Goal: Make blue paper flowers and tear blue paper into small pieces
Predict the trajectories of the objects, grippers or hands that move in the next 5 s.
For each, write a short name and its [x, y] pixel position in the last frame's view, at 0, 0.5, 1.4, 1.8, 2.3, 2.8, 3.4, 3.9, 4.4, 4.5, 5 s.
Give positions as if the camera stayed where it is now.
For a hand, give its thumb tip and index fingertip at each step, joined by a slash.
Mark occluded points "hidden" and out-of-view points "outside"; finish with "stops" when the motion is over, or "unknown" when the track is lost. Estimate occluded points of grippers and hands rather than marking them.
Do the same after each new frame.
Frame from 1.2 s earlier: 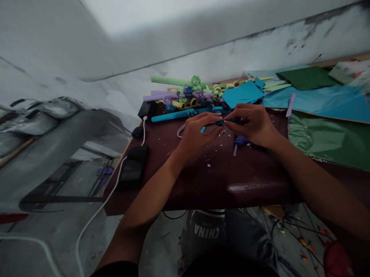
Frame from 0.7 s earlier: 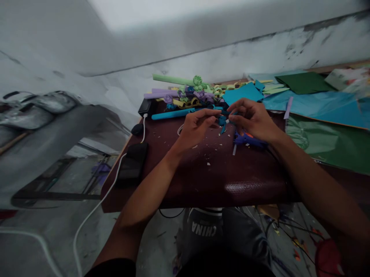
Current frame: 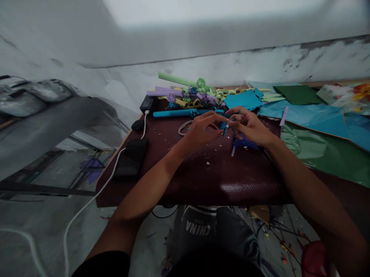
small folded blue paper flower: [224, 126] [225, 118] [223, 117] [223, 118] [225, 119] [225, 119] [227, 119] [224, 119] [225, 123] [226, 125] [223, 128]
left hand: [226, 131]/[228, 122] [225, 125]/[218, 114] [226, 123]/[218, 114] [219, 121]/[221, 115] [225, 122]/[223, 115] [225, 121]/[225, 116] [229, 127]/[223, 119] [228, 127]/[222, 116] [224, 128]/[223, 116] [225, 130]/[225, 116] [220, 129]/[222, 126]
right hand: [226, 125]/[227, 116] [228, 120]/[233, 117] [223, 128]/[232, 128] [222, 129]/[231, 128] [222, 132]/[232, 120] [222, 133]/[228, 114] [220, 129]/[230, 115] [222, 123]/[228, 117] [221, 124]/[227, 124] [222, 124]/[226, 122] [222, 128]/[223, 123]

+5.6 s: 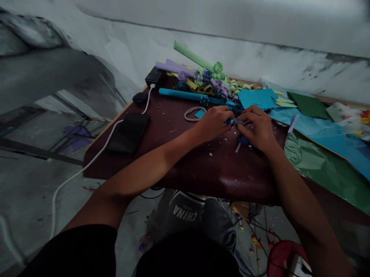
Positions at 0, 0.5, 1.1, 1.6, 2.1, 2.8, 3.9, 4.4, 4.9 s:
right hand: [234, 124]/[235, 123] [234, 121]/[236, 121] [237, 120]/[241, 122] [236, 120]/[243, 124] [235, 122]/[238, 121] [241, 114]/[244, 114] [244, 120]/[241, 119] [241, 123]/[242, 123] [232, 124]/[239, 121]

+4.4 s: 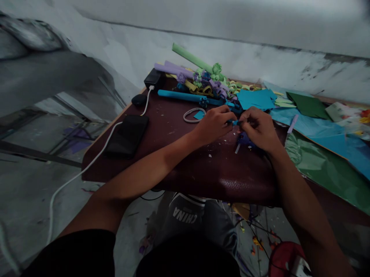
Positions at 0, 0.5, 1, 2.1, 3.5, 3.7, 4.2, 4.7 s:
right hand: [240, 124]/[242, 124] [231, 125]/[239, 122] [237, 124]/[236, 123] [235, 120]/[242, 121] [237, 122]/[237, 122] [239, 122]/[237, 123] [237, 123]/[239, 122] [235, 125]/[241, 122]

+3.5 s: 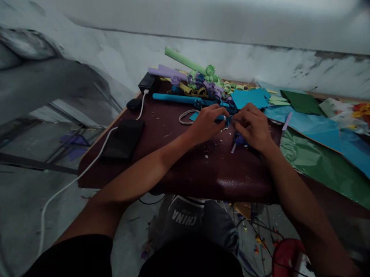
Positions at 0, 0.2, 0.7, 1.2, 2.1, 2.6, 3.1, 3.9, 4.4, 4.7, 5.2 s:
left hand: [224, 120]/[228, 118] [226, 121]/[232, 114] [227, 121]/[230, 117] [229, 124]/[232, 117] [231, 125]/[229, 122] [229, 125]/[228, 122] [230, 125]/[228, 122] [230, 127]/[227, 124] [230, 124]/[229, 122] [231, 123]/[230, 122] [225, 126]/[229, 125]
right hand: [231, 122]/[231, 121] [233, 121]/[232, 122] [231, 122]/[233, 122] [229, 124]/[235, 121] [228, 121]/[234, 122] [228, 122]/[236, 125] [229, 121]/[235, 124] [228, 127]/[234, 129] [230, 129]/[235, 131] [233, 124]/[237, 124] [231, 125]/[235, 125]

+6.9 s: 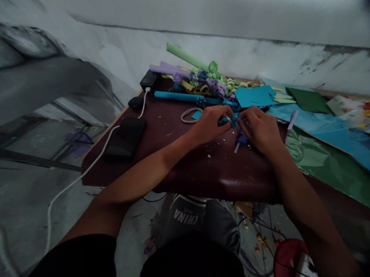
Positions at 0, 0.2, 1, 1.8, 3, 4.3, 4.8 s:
small folded blue paper flower: [234, 120] [233, 121] [237, 117] [234, 123] [238, 114] [240, 111] [241, 113]
left hand: [229, 122]/[232, 119] [230, 121]/[231, 120] [237, 118]/[234, 115] [228, 122]/[229, 120] [240, 121]/[233, 111] [239, 119]/[237, 119] [239, 121]/[237, 122]
right hand: [238, 120]/[238, 120] [236, 122]/[237, 122] [242, 118]/[238, 117] [236, 130]/[236, 133] [236, 124]/[243, 115] [239, 116]/[242, 118] [241, 114]/[245, 120]

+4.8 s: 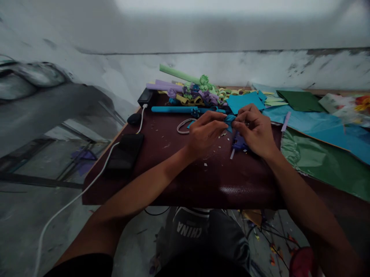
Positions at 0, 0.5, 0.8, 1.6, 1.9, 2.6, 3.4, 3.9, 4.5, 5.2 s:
small folded blue paper flower: [230, 121] [228, 121] [228, 123] [227, 126] [226, 127] [224, 129] [222, 132] [222, 133] [227, 134] [229, 131]
left hand: [228, 129]/[228, 130] [227, 127]/[226, 124] [229, 127]/[225, 122] [231, 124]/[224, 122] [232, 123]/[224, 123] [227, 123]/[220, 124] [228, 127]/[219, 128] [228, 130]/[219, 129] [231, 126]/[227, 128] [230, 132]/[229, 129]
right hand: [229, 122]/[235, 126] [231, 121]/[234, 123] [231, 123]/[234, 124] [232, 128]/[228, 119] [234, 126]/[234, 128] [234, 124]/[231, 123] [231, 132]/[227, 131] [231, 135]/[228, 137] [232, 127]/[227, 127] [230, 125]/[230, 124]

